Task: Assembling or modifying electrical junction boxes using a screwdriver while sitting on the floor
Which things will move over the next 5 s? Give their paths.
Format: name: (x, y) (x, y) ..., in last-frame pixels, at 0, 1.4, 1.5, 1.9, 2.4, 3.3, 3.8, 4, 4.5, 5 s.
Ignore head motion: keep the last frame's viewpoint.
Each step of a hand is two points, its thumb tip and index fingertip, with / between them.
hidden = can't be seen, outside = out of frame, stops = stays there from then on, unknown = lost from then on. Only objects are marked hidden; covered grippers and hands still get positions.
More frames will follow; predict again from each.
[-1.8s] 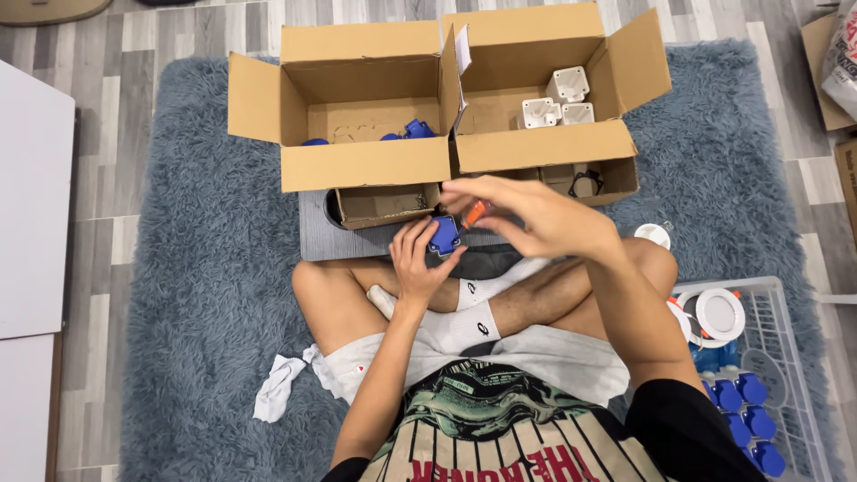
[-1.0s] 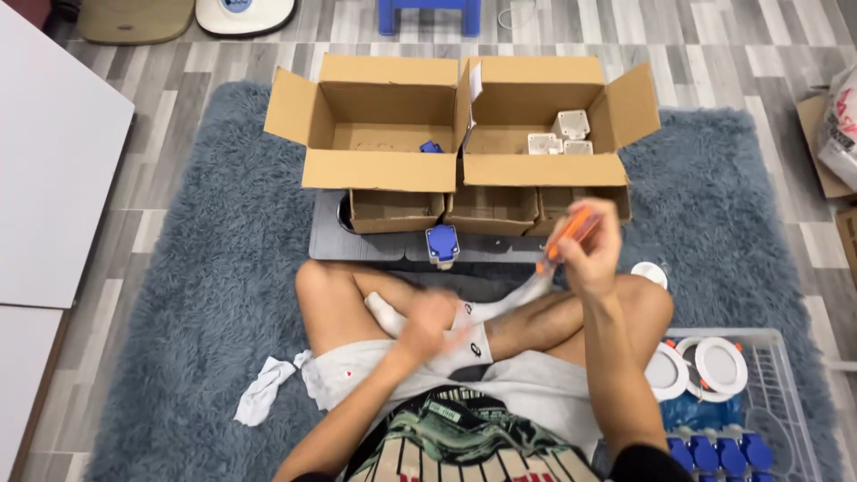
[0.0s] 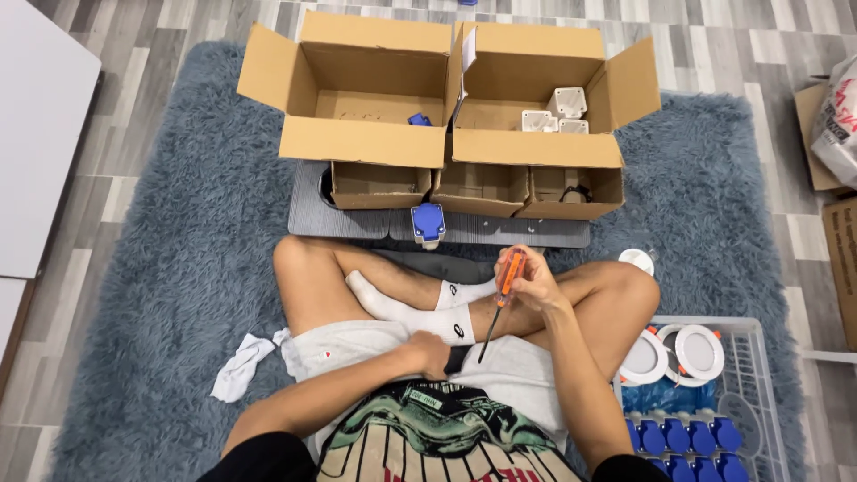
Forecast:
left hand: (443, 375)/(434, 363) (451, 362)/(441, 364) (453, 357)/(443, 361) (455, 361)/(447, 362) (454, 360)/(444, 362) (462, 364)/(456, 358) (444, 364)/(439, 360) (455, 358)/(448, 356) (457, 359)/(448, 356) (424, 288)/(432, 287)
right hand: (512, 284)/(500, 260) (507, 284)/(493, 262) (508, 285)/(494, 261) (506, 286)/(492, 263) (508, 285)/(493, 262) (507, 287)/(492, 264) (505, 289)/(490, 265) (507, 290)/(491, 266) (506, 289)/(490, 266) (485, 284)/(471, 258)

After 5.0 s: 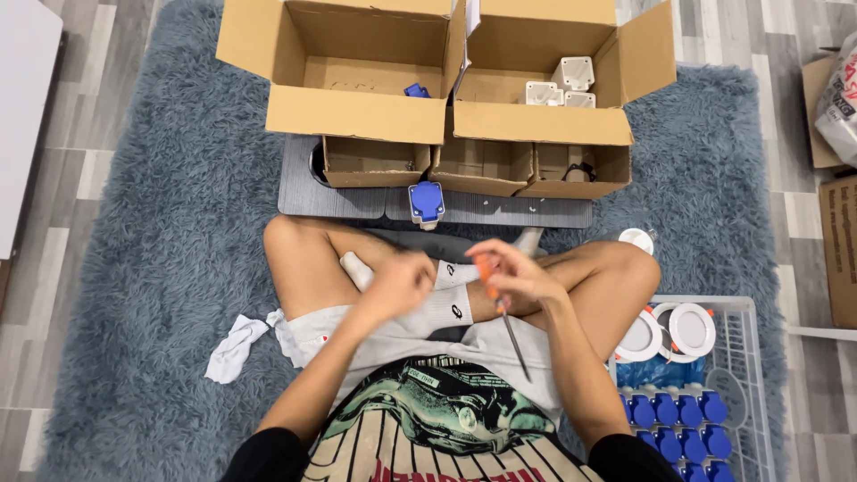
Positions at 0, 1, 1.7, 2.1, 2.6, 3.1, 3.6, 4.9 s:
orange-handled screwdriver: (499, 305) (444, 347) (451, 352) stops
white junction box with blue lid: (426, 204) (431, 220) (470, 288) (461, 300) (458, 284) (457, 296) (464, 292) (462, 292)
left hand: (423, 281)/(431, 280) (443, 239)/(419, 202) (464, 309)/(472, 267) (448, 287)/(466, 269) (466, 315)/(461, 268) (449, 299)/(459, 271) (462, 324)/(460, 267) (458, 315)/(458, 263)
right hand: (487, 278)/(473, 251) (442, 347)/(435, 323) (461, 301)/(474, 259) (462, 320)/(458, 281) (469, 299)/(473, 258) (463, 319)/(469, 273) (466, 317)/(477, 267) (457, 325)/(472, 266)

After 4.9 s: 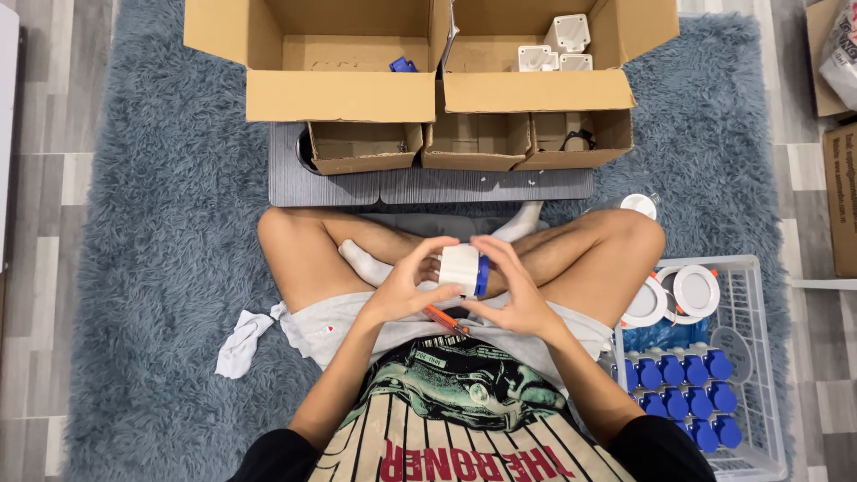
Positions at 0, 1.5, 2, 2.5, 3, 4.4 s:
white junction box with blue lid: (463, 270) (461, 273) (465, 272) (461, 279) (463, 267) (662, 424)
left hand: (461, 294)/(457, 241) (453, 279)/(455, 251) (461, 310)/(460, 250) (451, 274)/(458, 256) (461, 298)/(457, 248) (474, 346)/(480, 345)
right hand: (460, 304)/(472, 243) (464, 297)/(472, 249) (476, 277)/(474, 239) (462, 301)/(468, 254) (474, 282)/(476, 239) (645, 428)/(657, 401)

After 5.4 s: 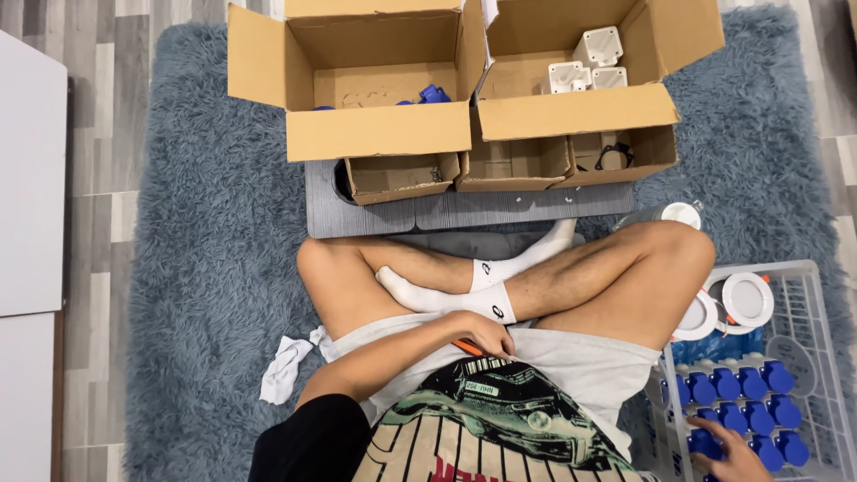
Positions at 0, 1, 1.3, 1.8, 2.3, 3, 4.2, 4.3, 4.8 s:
white junction box with blue lid: (702, 443) (773, 461) outside hidden hidden hidden hidden hidden hidden
blue socket cover with black insert: hidden hidden hidden hidden hidden (390, 80) (476, 244) (476, 240) (478, 236)
left hand: (506, 358)/(508, 360) (507, 358)/(519, 340) (514, 377)/(520, 357) (511, 255)/(509, 239) (393, 127)/(368, 101) (416, 100)/(392, 76) (493, 267)/(490, 230) (492, 263)/(490, 227) (490, 257)/(489, 224)
right hand: (693, 459)/(686, 418) outside/(778, 442) outside (707, 342)/(719, 316) (624, 256)/(649, 236) (625, 246)/(643, 234) (571, 186)/(584, 177) (572, 189)/(583, 182) (581, 185)/(581, 181)

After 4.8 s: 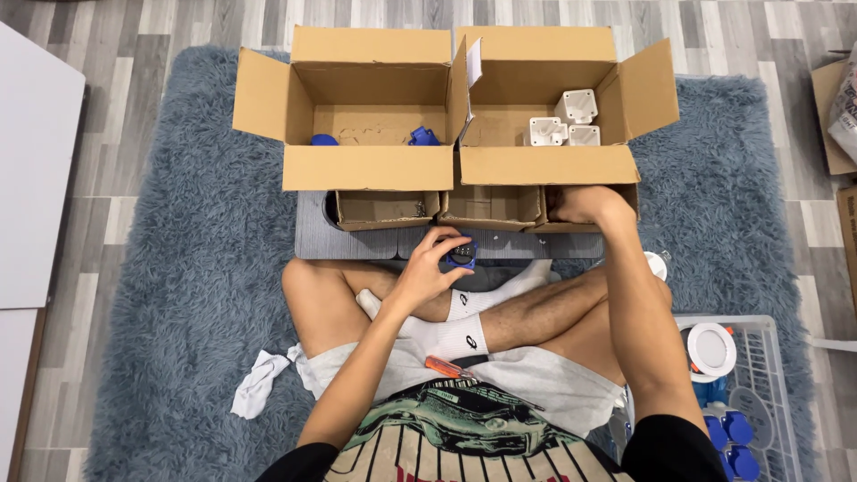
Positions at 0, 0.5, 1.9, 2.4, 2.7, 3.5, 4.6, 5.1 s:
blue socket cover with black insert: (459, 252) (458, 249) (463, 225) (463, 225) (463, 225) (463, 225) (467, 238) (468, 241)
black rubber gasket: hidden (570, 208) (481, 263) (480, 268) (479, 265) (473, 250) stops
left hand: (470, 273)/(470, 241) (469, 269)/(467, 239) (468, 260)/(473, 262) (463, 262)/(469, 261) (460, 263)/(466, 263) (460, 250)/(463, 250) stops
right hand: (564, 210)/(566, 207) (586, 215)/(579, 206) (493, 268)/(490, 265) (490, 274)/(491, 265) (491, 272)/(490, 266) (485, 250)/(482, 247) (482, 244)/(478, 243) (481, 253)/(480, 252)

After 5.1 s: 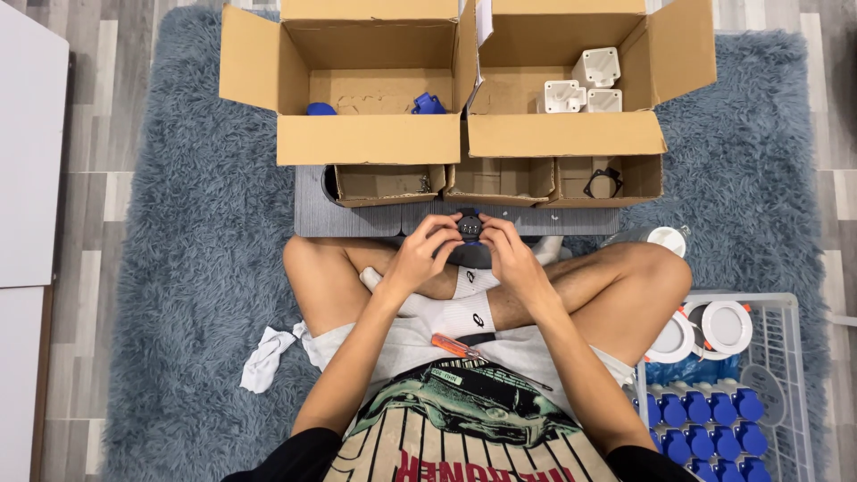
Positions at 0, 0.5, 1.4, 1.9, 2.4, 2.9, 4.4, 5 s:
blue socket cover with black insert: (469, 228) (468, 231) (469, 224) (470, 225) (470, 230) (466, 232) (474, 256) (469, 264)
black rubber gasket: (469, 229) (469, 232) (470, 224) (471, 227) (470, 233) (468, 234) (474, 248) (469, 254)
left hand: (460, 239)/(461, 239) (468, 249)/(459, 235) (470, 241)/(458, 228) (468, 242)/(465, 241) (464, 249)/(463, 251) (474, 252)/(454, 223) (464, 259)/(465, 244) (457, 255)/(460, 242)
right hand: (483, 235)/(481, 234) (484, 237)/(482, 236) (485, 233)/(483, 233) (489, 236)/(484, 237) (489, 243)/(485, 244) (491, 232)/(486, 225) (489, 249)/(487, 242) (487, 254)/(484, 246)

